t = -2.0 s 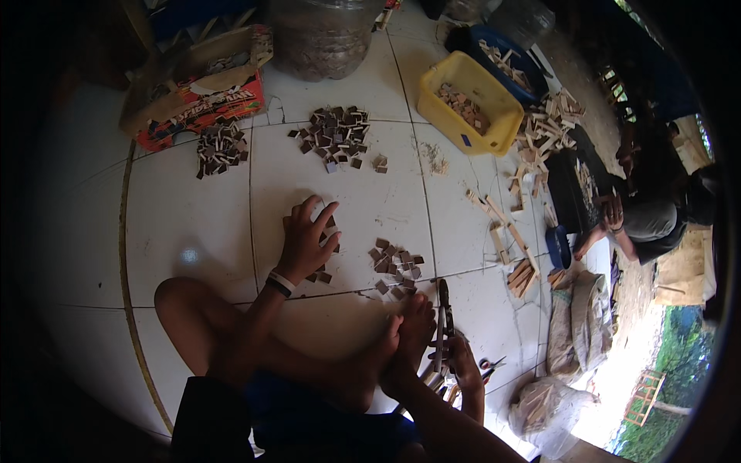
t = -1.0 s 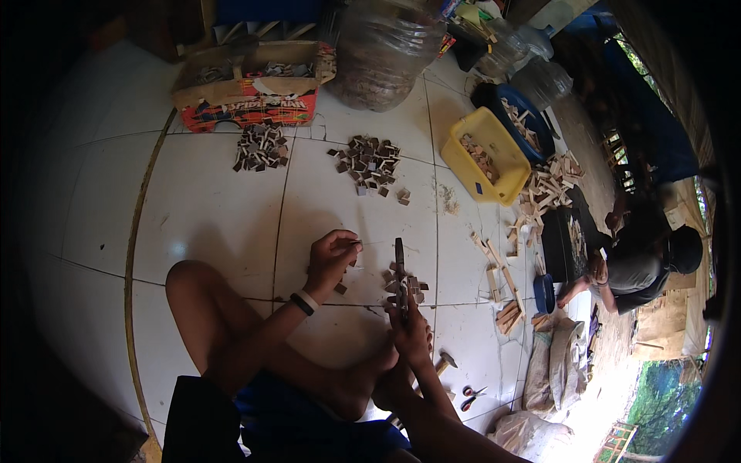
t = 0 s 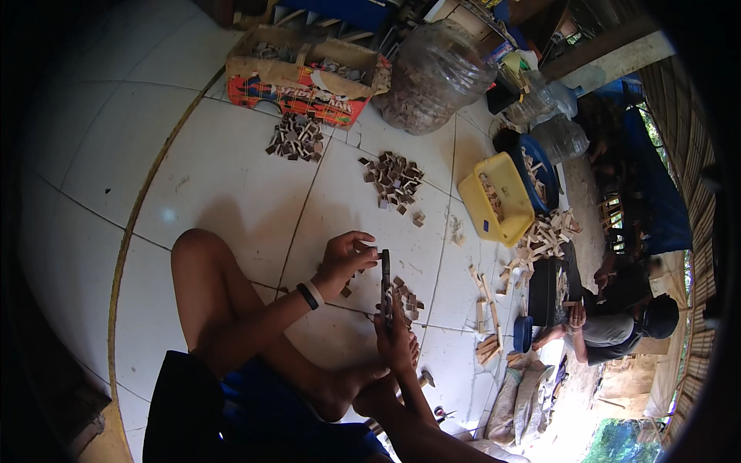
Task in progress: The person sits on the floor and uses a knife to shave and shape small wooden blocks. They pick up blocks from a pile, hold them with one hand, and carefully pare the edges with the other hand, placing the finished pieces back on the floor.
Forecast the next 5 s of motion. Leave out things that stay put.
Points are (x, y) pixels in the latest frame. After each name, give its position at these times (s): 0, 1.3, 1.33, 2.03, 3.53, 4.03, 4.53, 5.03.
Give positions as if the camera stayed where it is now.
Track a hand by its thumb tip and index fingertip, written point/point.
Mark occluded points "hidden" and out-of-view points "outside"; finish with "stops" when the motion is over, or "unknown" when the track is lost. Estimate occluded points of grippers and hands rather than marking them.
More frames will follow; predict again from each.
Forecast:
left hand: (374, 252)/(373, 241) (380, 258)/(385, 243) (379, 258)/(384, 243) (372, 241)/(375, 239) (365, 237)/(369, 247) (362, 240)/(367, 248) (372, 256)/(374, 245) (372, 255)/(380, 251)
right hand: (376, 316)/(392, 292) (370, 326)/(380, 304) (369, 327)/(378, 305) (390, 318)/(403, 282) (382, 315)/(394, 284) (380, 324)/(391, 286) (378, 330)/(390, 298) (368, 338)/(363, 323)

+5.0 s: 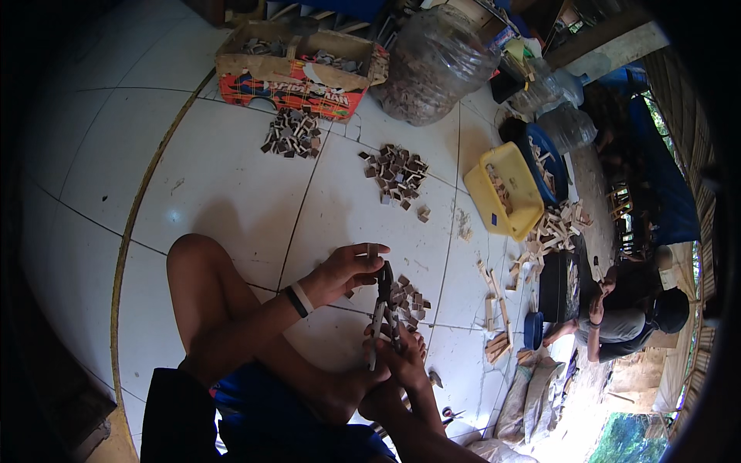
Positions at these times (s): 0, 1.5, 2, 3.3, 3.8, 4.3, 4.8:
small square wooden block: (370, 250) (386, 262) (382, 260) (363, 246) (365, 252) (369, 262) (370, 262)
left hand: (378, 259)/(387, 253) (378, 269)/(386, 257) (376, 266)/(385, 257) (362, 249)/(362, 244) (362, 251)/(361, 248) (368, 264)/(367, 255) (365, 261)/(363, 259)
right hand: (376, 343)/(371, 327) (365, 322)/(362, 324) (383, 321)/(392, 317) (375, 327)/(383, 315) (369, 327)/(371, 315) (370, 325)/(382, 305) (370, 326)/(382, 304)

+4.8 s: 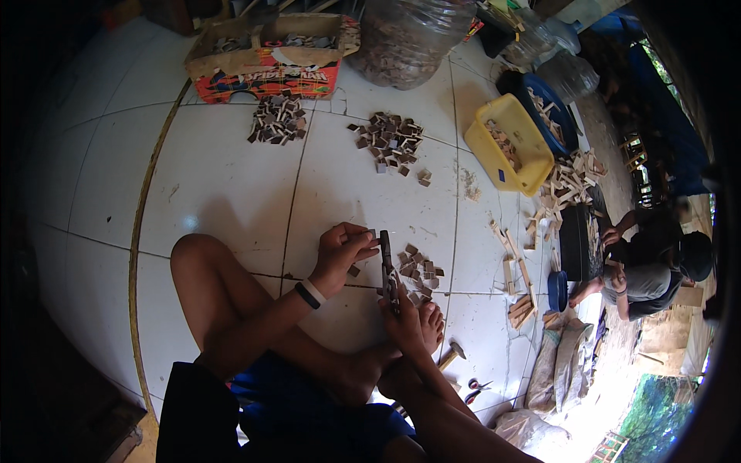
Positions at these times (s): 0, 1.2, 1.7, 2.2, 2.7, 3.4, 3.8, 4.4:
metal pliers: (389, 270) (390, 269) (384, 265) (396, 252) (401, 258) (395, 260) stops
small square wooden block: (373, 235) (373, 234) (375, 228) (373, 212) (363, 210) (366, 216) stops
left hand: (367, 234)/(365, 233) (369, 234)/(368, 233) (374, 235)/(377, 219) (371, 220)/(375, 205) (360, 216)/(366, 211) (363, 221)/(370, 215) stops
right hand: (382, 301)/(393, 277) (382, 302)/(397, 269) (377, 306)/(387, 285) (398, 286)/(408, 247) (400, 292)/(409, 257) (397, 294)/(405, 259) stops

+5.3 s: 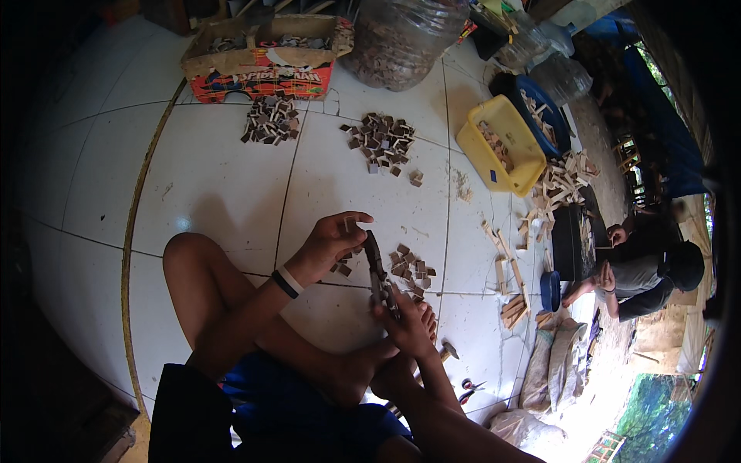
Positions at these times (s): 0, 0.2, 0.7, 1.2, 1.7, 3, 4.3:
metal pliers: (379, 270) (375, 271) (383, 271) (380, 271) (381, 272) (378, 272) (395, 270)
small square wooden block: (350, 223) (353, 223) (366, 223) (372, 231) (372, 232) (372, 232) (328, 187)
left hand: (365, 234)/(372, 220) (363, 233)/(370, 221) (361, 229)/(368, 219) (364, 237)/(372, 228) (363, 239)/(371, 229) (366, 240)/(373, 228) (329, 204)/(325, 192)
right hand: (379, 305)/(386, 268) (371, 313)/(373, 283) (381, 309)/(381, 289) (380, 313)/(379, 291) (377, 313)/(373, 299) (372, 307)/(366, 290) (382, 296)/(378, 291)

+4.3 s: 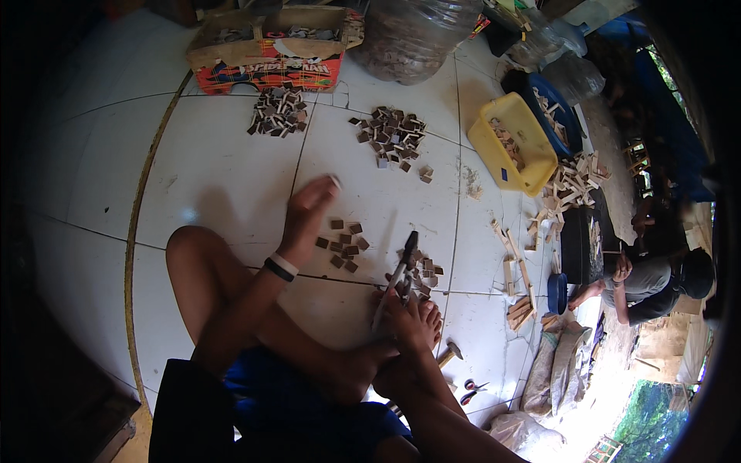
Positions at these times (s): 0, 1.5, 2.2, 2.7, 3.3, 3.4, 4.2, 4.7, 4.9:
metal pliers: (402, 267) (382, 265) (382, 266) (384, 264) (385, 262) (385, 262) (377, 235) (381, 256) (383, 255)
small square wooden block: (336, 182) (245, 157) stops
small square wooden block: hidden (362, 225) (361, 224) (370, 226) (369, 225) (369, 225) (342, 201) (347, 210) (351, 212)
left hand: (336, 199)/(333, 187) (365, 233)/(368, 223) (363, 233)/(366, 222) (371, 236)/(376, 220) (371, 232)/(374, 217) (371, 232)/(374, 217) (343, 208)/(347, 200) (348, 213)/(356, 214) (354, 218)/(359, 211)
right hand: (388, 293)/(384, 288) (373, 295)/(376, 287) (374, 296)/(385, 271) (372, 297)/(380, 282) (372, 296)/(387, 264) (372, 295)/(387, 264) (390, 277)/(396, 230) (395, 293)/(395, 252) (391, 293)/(395, 250)

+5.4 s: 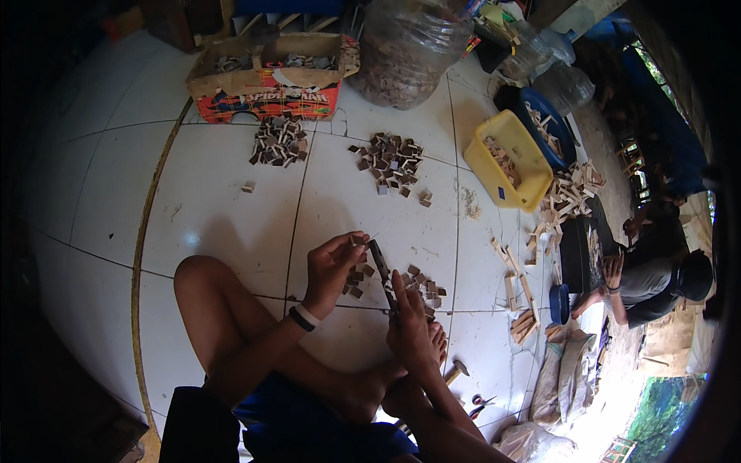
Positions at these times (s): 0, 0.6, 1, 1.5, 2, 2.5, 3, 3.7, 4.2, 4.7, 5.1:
metal pliers: (387, 277) (381, 274) (378, 277) (398, 273) (391, 283) (393, 283) (392, 284) (383, 292) stops
small square wooden block: (358, 241) (359, 241) (356, 245) (362, 239) (359, 242) (359, 242) (358, 242) (368, 243) (379, 255) stops
left hand: (360, 247)/(362, 235) (361, 251)/(363, 234) (358, 251)/(360, 237) (365, 247)/(368, 238) (361, 243)/(366, 246) (361, 244)/(367, 247) (366, 246)/(373, 235) (360, 246)/(371, 238) (376, 264)/(383, 247) stops
right hand: (397, 317)/(398, 274) (392, 312)/(394, 270) (392, 315)/(390, 272) (406, 313)/(410, 272) (399, 316)/(401, 278) (399, 316)/(403, 276) (395, 317)/(400, 279) (378, 331)/(374, 317) (384, 327)/(383, 308) (380, 330)/(379, 316) (367, 323)/(370, 329)

